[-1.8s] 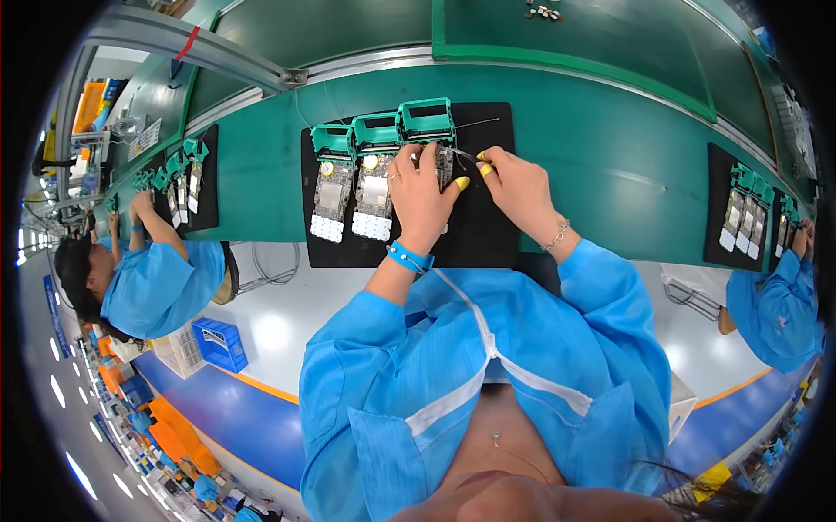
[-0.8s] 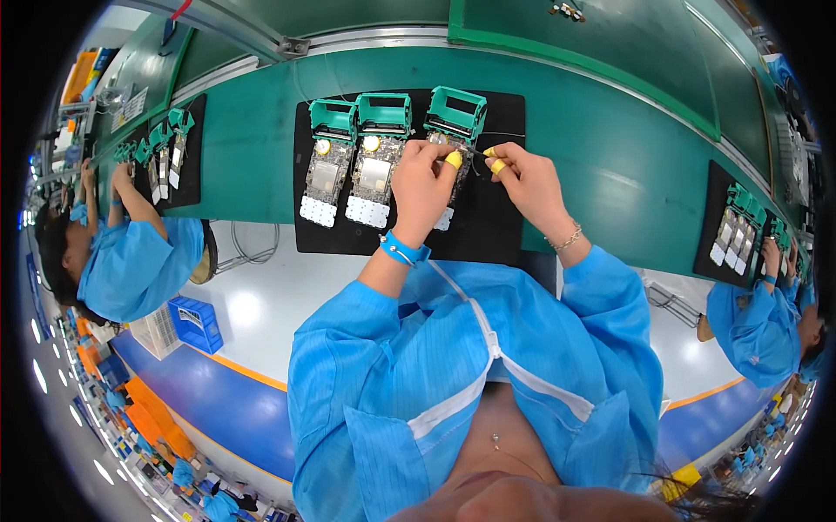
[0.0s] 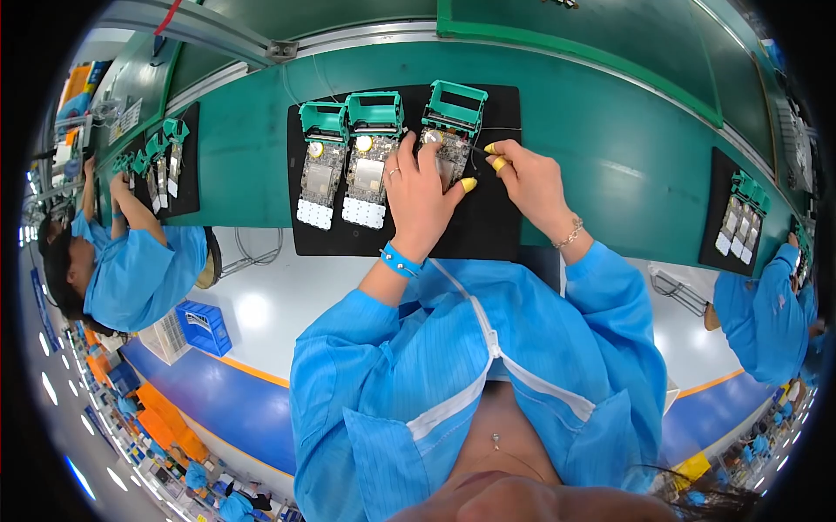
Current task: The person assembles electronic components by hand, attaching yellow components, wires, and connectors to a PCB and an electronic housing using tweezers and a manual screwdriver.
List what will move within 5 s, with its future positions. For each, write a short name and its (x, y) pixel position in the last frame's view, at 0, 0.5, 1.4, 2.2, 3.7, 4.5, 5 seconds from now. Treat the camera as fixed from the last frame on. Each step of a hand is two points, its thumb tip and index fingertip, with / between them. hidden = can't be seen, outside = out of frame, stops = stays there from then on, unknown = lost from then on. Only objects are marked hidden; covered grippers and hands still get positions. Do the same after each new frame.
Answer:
black tweezers: (481, 150) (487, 153) (425, 136) (420, 156) (429, 152) (434, 151) (449, 142)
circuit board with green housing: (447, 147) (450, 149) (431, 163) stops
circuit board with green housing: (370, 158) (370, 158) (379, 154) (378, 150) (388, 152) (390, 156) (389, 160)
left hand: (458, 179)/(435, 143) (459, 183)/(438, 145) (400, 169)/(381, 138) (399, 158)/(401, 142) (396, 174)/(375, 153) (408, 185)/(383, 165) (383, 181)/(356, 157)
right hand: (496, 160)/(495, 151) (497, 161)/(498, 156) (448, 152)/(443, 140) (430, 159)/(431, 165) (443, 162)/(444, 153) (446, 156)/(450, 149) (455, 157)/(455, 145)

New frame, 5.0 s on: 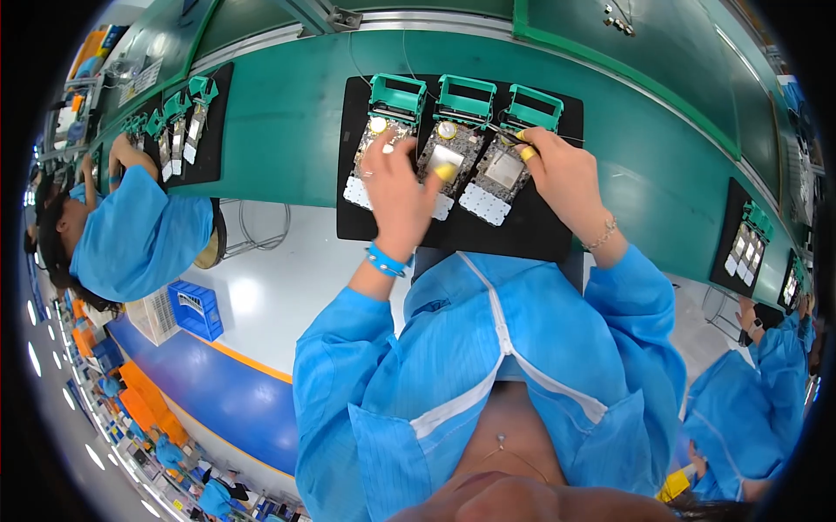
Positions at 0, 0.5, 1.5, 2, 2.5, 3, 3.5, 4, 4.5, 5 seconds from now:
black tweezers: (512, 137) (432, 128) (420, 145) (414, 148) (414, 150) (429, 137) (432, 141) (572, 113) (597, 182) (475, 229)
circuit board with green housing: (508, 157) (508, 157) (508, 157) (508, 157) (508, 157) (508, 157) (508, 157) (514, 158) (499, 158) (527, 162)
circuit board with green housing: (453, 146) (453, 146) (453, 146) (453, 146) (453, 146) (453, 146) (453, 146) (453, 146) (445, 148) (477, 135)
circuit board with green housing: (384, 138) (391, 136) (386, 139) (387, 138) (387, 138) (393, 139) (395, 140) (395, 142) (387, 144) (426, 118)
left hand: (435, 166)/(414, 138) (409, 151)/(395, 118) (392, 151)/(389, 144) (386, 144)/(395, 148) (391, 145)/(395, 150) (403, 169)/(375, 135) (405, 169)/(378, 134) (409, 162)/(390, 121) (359, 169)/(341, 142) (362, 150)/(360, 112)
right hand: (517, 153)/(517, 140) (450, 139)/(453, 132) (434, 153)/(436, 145) (429, 156)/(431, 146) (429, 157)/(429, 147) (448, 144)/(442, 135) (444, 151)/(444, 140) (538, 123)/(548, 108) (584, 182)/(592, 168) (462, 220)/(478, 209)

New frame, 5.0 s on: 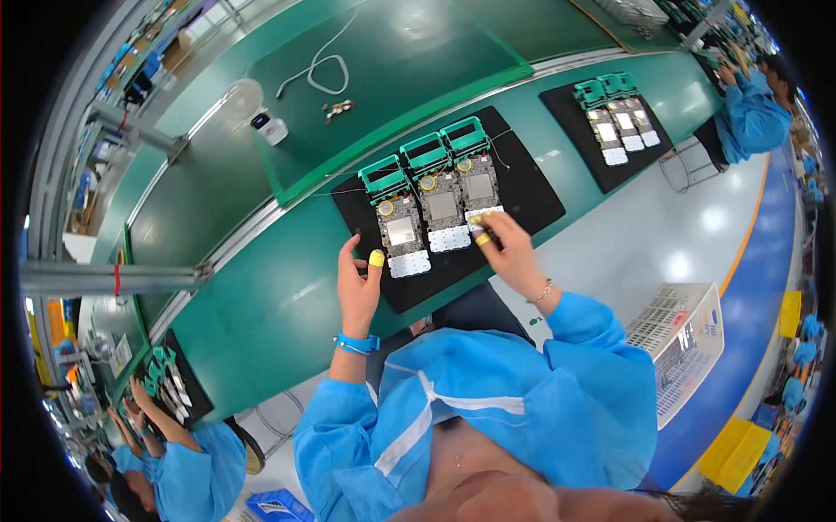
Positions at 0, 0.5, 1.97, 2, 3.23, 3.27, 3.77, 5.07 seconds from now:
black tweezers: (489, 232) (354, 240) (145, 431) (144, 435) (147, 382) (152, 381) (157, 387) (137, 339)
black foam mat: (447, 209) (454, 186) (522, 133) stops
circuit board with green housing: (477, 177) (491, 158) (567, 116) stops
circuit board with green housing: (438, 193) (451, 175) (554, 125) stops
circuit board with green housing: (396, 217) (412, 196) (528, 136) stops
black foam mat: (179, 381) (179, 381) (179, 381) (179, 381) (179, 381) (179, 381) (101, 407) (166, 402)
circuit board with green housing: (176, 375) (176, 375) (176, 375) (176, 375) (176, 375) (176, 375) (104, 402) (178, 387)
circuit board with green housing: (169, 388) (169, 388) (169, 388) (169, 388) (169, 388) (169, 388) (97, 416) (162, 399)
circuit board with green housing: (162, 397) (162, 397) (162, 397) (162, 397) (162, 397) (162, 397) (88, 427) (132, 405)
left hand: (379, 258)/(357, 237) (324, 235)/(337, 218) (146, 465)/(158, 476) (144, 469)/(156, 479) (114, 413)/(110, 412) (111, 415)/(105, 414) (113, 433)/(113, 434) (127, 397)/(102, 391)
right hand: (477, 235)/(479, 221) (360, 264)/(362, 238) (153, 462)/(141, 433) (153, 466)/(142, 437) (150, 391)/(144, 379) (154, 388)/(149, 377) (156, 388)/(154, 382) (136, 354)/(142, 347)

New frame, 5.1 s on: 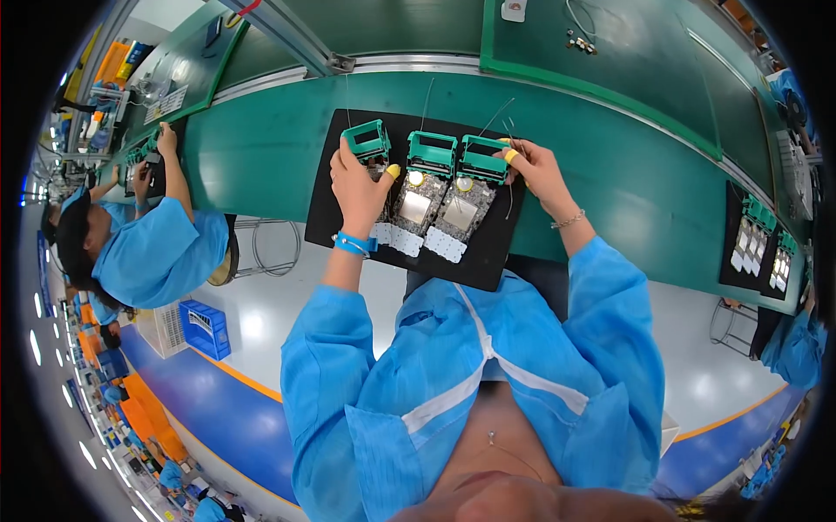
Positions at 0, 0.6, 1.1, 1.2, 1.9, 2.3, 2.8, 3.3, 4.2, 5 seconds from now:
black tweezers: (513, 138) (504, 203) (504, 194) (502, 195) (503, 212) (508, 209) (508, 208) (507, 214) (454, 183) (455, 193)
left hand: (391, 168)/(342, 138) (447, 217)/(439, 182) (470, 203)/(472, 186) (471, 201)/(472, 186) (482, 226)/(473, 204) (478, 236)/(465, 208) (478, 240)/(465, 209) (481, 237)/(466, 210) (442, 206)/(427, 176) (431, 194)/(432, 183)
right hand: (506, 151)/(498, 145) (509, 215)/(512, 207) (510, 203)/(514, 198) (511, 205)/(514, 198) (516, 222)/(517, 215) (520, 221)/(521, 213) (521, 219)/(522, 213) (518, 229)/(519, 221) (471, 199)/(472, 191) (467, 200)/(468, 196)

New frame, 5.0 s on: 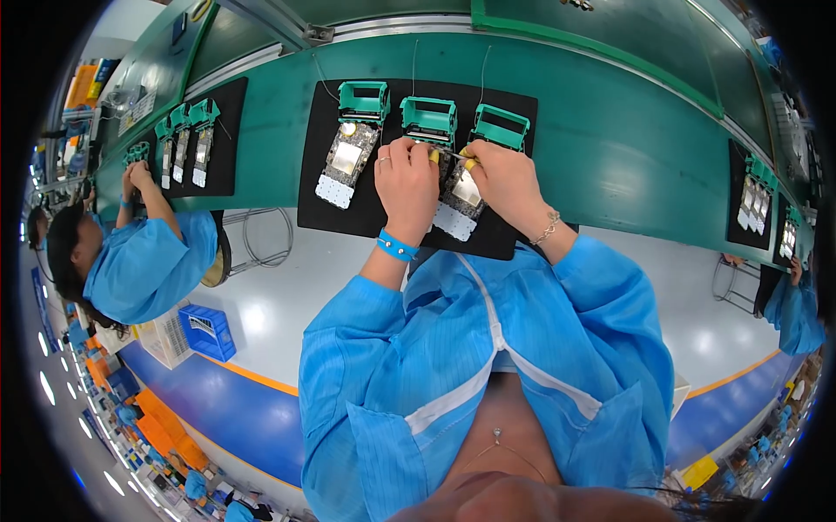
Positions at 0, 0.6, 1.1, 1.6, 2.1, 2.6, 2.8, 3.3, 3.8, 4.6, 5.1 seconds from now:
black tweezers: (455, 155) (456, 168) (455, 166) (463, 157) (466, 158) (397, 132) (394, 126) (398, 136) (400, 141) stops
left hand: (428, 159)/(428, 147) (425, 161)/(434, 164) (430, 172)/(416, 160) (437, 188)/(411, 155) (436, 190)/(409, 154) (385, 152)/(369, 124) (385, 151)/(370, 124) (387, 149)/(378, 137) (381, 165)/(359, 142) (383, 170)/(358, 149) (384, 171)/(356, 146)
right hand: (469, 161)/(469, 158) (470, 180)/(471, 169) (473, 174)/(473, 165) (476, 164)/(478, 159) (489, 174)/(486, 163) (422, 146)/(420, 136) (416, 137)/(416, 131) (417, 141)/(412, 133) (415, 148)/(414, 138) (414, 143)/(415, 137) (421, 162)/(415, 149)

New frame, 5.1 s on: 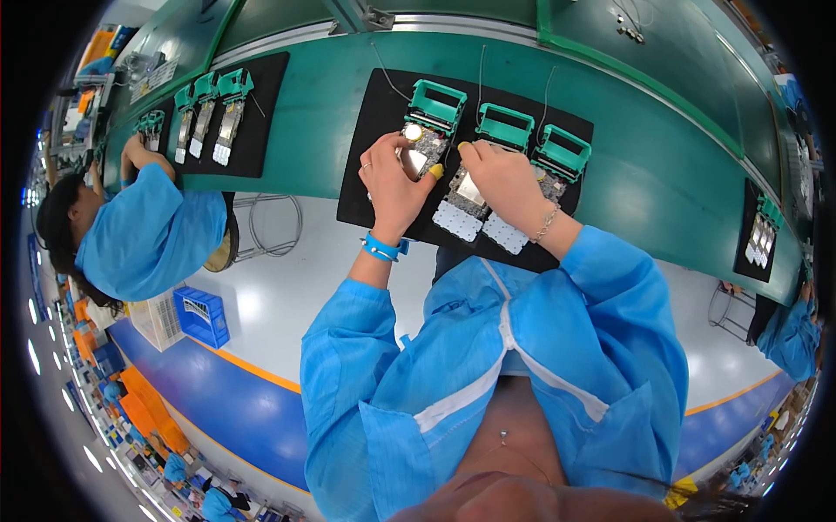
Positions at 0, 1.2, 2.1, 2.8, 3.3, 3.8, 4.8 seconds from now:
black tweezers: (456, 147) (484, 224) (363, 141) (470, 132) (308, 147) (241, 180) (206, 115)
black foam mat: (465, 167) (438, 171) (308, 162) (378, 129) (156, 178) stops
circuit board with green housing: (539, 189) (501, 191) (304, 192) (413, 140) (159, 183) stops
circuit board with green housing: (482, 170) (451, 175) (330, 175) (434, 138) (188, 175) stops
circuit board with green housing: (423, 144) (358, 172) (272, 161) (413, 131) (195, 172) stops
black foam mat: (229, 119) (229, 119) (229, 119) (229, 119) (132, 143) (129, 144) (169, 165)
circuit board with green housing: (230, 117) (230, 117) (230, 117) (230, 117) (138, 136) (135, 138) (191, 158)
circuit board with green housing: (202, 117) (202, 117) (202, 117) (202, 117) (117, 150) (115, 150) (160, 156)
circuit board with green housing: (184, 124) (184, 124) (184, 124) (184, 124) (108, 158) (105, 160) (144, 157)
left hand: (430, 172)/(406, 143) (374, 179)/(365, 136) (222, 148)/(217, 133) (159, 169)/(151, 173) (146, 155)/(146, 158) (150, 149)/(144, 153) (194, 190)/(188, 184)
right hand: (473, 168)/(470, 154) (473, 214)/(483, 196) (371, 163)/(367, 145) (465, 157)/(475, 135) (303, 143)/(310, 135) (243, 181)/(236, 173) (196, 127)/(209, 125)

